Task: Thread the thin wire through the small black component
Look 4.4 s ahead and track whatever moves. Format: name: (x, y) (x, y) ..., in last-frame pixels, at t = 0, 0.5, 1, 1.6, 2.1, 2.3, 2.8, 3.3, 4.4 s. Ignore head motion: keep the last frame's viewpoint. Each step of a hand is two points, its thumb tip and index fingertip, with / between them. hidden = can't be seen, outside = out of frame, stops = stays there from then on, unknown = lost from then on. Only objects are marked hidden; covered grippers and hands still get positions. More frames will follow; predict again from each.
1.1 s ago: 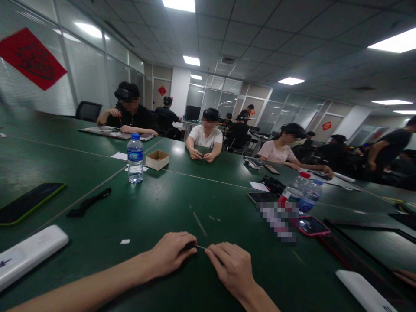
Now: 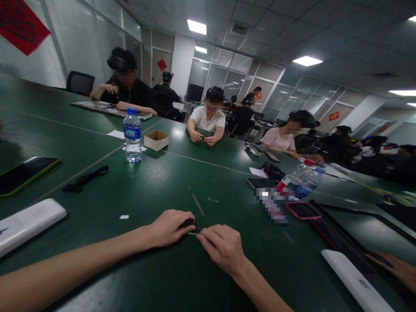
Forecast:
small black component: (187, 223) (187, 223) (188, 223) (187, 228) (187, 224) (187, 223) (187, 225) (189, 232) (189, 228)
thin metal wire tool with black handle: (197, 234) (203, 225) (203, 226) (203, 231) (202, 228) (202, 227) (202, 229) (225, 221) (207, 229)
left hand: (194, 228)/(194, 224) (194, 228)/(195, 222) (194, 229)/(193, 222) (194, 236)/(194, 231) (193, 230)/(194, 225) (192, 229)/(193, 223) (193, 230)/(193, 227) (195, 236)/(195, 234) (197, 231)/(200, 226)
right hand: (200, 238)/(199, 237) (206, 228)/(206, 226) (206, 229)/(207, 227) (205, 233)/(206, 234) (205, 230)/(205, 230) (205, 230)/(206, 230) (206, 231)/(206, 231) (220, 216)/(218, 221) (213, 232)/(209, 231)

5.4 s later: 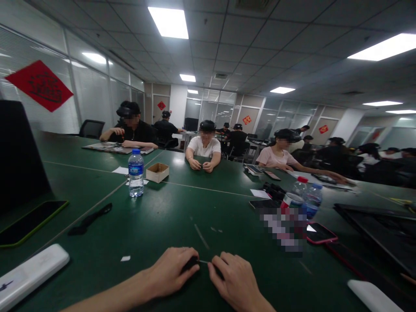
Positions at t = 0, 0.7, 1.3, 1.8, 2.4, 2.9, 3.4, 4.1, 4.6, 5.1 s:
thin metal wire tool with black handle: (209, 263) (209, 267) (210, 262) (208, 262) (207, 267) outside (205, 262) (205, 259) (204, 265) (206, 269)
right hand: (212, 263)/(215, 267) (212, 265)/(216, 269) (213, 261)/(216, 265) (211, 263)/(214, 267) (209, 267)/(213, 272) outside (208, 263)/(212, 268) (209, 262)/(213, 268) (211, 264)/(214, 269) (210, 269)/(215, 272)

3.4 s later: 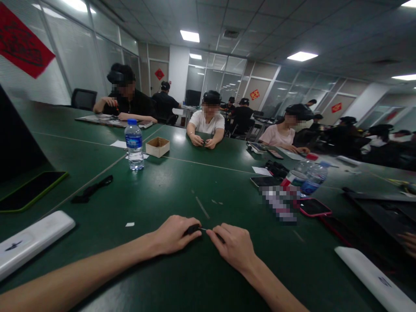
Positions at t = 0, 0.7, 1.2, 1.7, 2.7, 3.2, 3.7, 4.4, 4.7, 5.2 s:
thin metal wire tool with black handle: (207, 230) (207, 228) (207, 232) (209, 236) (208, 234) (210, 228) (206, 228) (189, 254) (210, 226) (207, 230)
right hand: (210, 231)/(214, 235) (211, 230)/(215, 235) (214, 232)/(216, 236) (212, 236)/(217, 239) (211, 234)/(215, 236) (213, 229)/(216, 233) (210, 230)/(214, 233) (193, 256)/(201, 256) (215, 228)/(218, 232) (210, 232)/(214, 235)

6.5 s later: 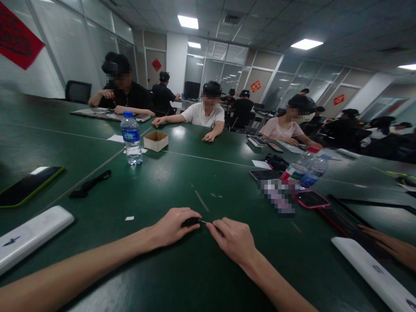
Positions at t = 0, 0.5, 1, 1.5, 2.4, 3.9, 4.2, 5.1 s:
thin metal wire tool with black handle: (207, 223) (204, 224) (177, 295) (208, 223) (205, 224) (207, 227) (204, 226) (204, 229)
left hand: (199, 226)/(202, 219) (197, 226)/(197, 222) (200, 227)/(199, 223) (198, 226)/(199, 220) (199, 226)/(198, 222) (199, 231)/(200, 226) (198, 229)/(196, 224) (197, 230)/(197, 227)
right hand: (210, 226)/(214, 228) (208, 227)/(212, 231) (185, 287)/(198, 274) (210, 225)/(212, 228) (209, 228)/(212, 230) stops

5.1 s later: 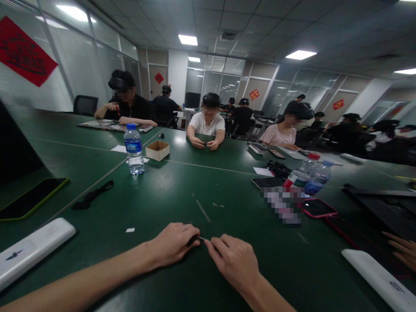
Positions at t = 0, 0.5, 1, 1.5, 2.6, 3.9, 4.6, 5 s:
thin metal wire tool with black handle: (205, 240) (206, 245) (210, 237) (208, 235) (196, 262) (206, 240) (199, 256) (211, 239)
left hand: (198, 242)/(198, 238) (199, 252)/(200, 245) (200, 241)/(201, 237) (200, 239)/(201, 234) (201, 244)/(202, 241) stops
right hand: (211, 241)/(214, 244) (212, 244)/(215, 247) (211, 238)/(213, 240) (211, 238)/(214, 240) (201, 259)/(207, 260) (210, 243)/(215, 244) (202, 257)/(207, 258) (212, 240)/(216, 243)

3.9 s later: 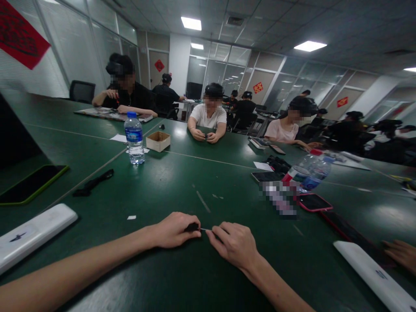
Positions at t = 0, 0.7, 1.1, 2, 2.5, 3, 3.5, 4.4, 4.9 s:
small black component: (192, 227) (193, 227) (193, 225) (192, 228) (193, 226) (190, 225) (191, 223) (188, 213) (193, 215)
thin metal wire tool with black handle: (207, 230) (200, 244) (211, 229) (209, 231) (215, 229) (212, 228) (214, 228) (212, 226) (215, 222)
left hand: (200, 234)/(199, 230) (200, 234)/(200, 230) (200, 233)/(200, 228) (199, 237)/(199, 231) (201, 235)/(200, 229) (198, 231)/(200, 231) (194, 227)/(202, 226) (196, 215)/(198, 216) (199, 220)/(205, 213)
right hand: (211, 232)/(215, 234) (203, 245)/(207, 246) (212, 230)/(216, 233) (211, 232)/(214, 234) (212, 230)/(213, 233) (212, 230)/(213, 234) (213, 229)/(215, 233) (212, 226)/(214, 230) (214, 224)/(215, 226)

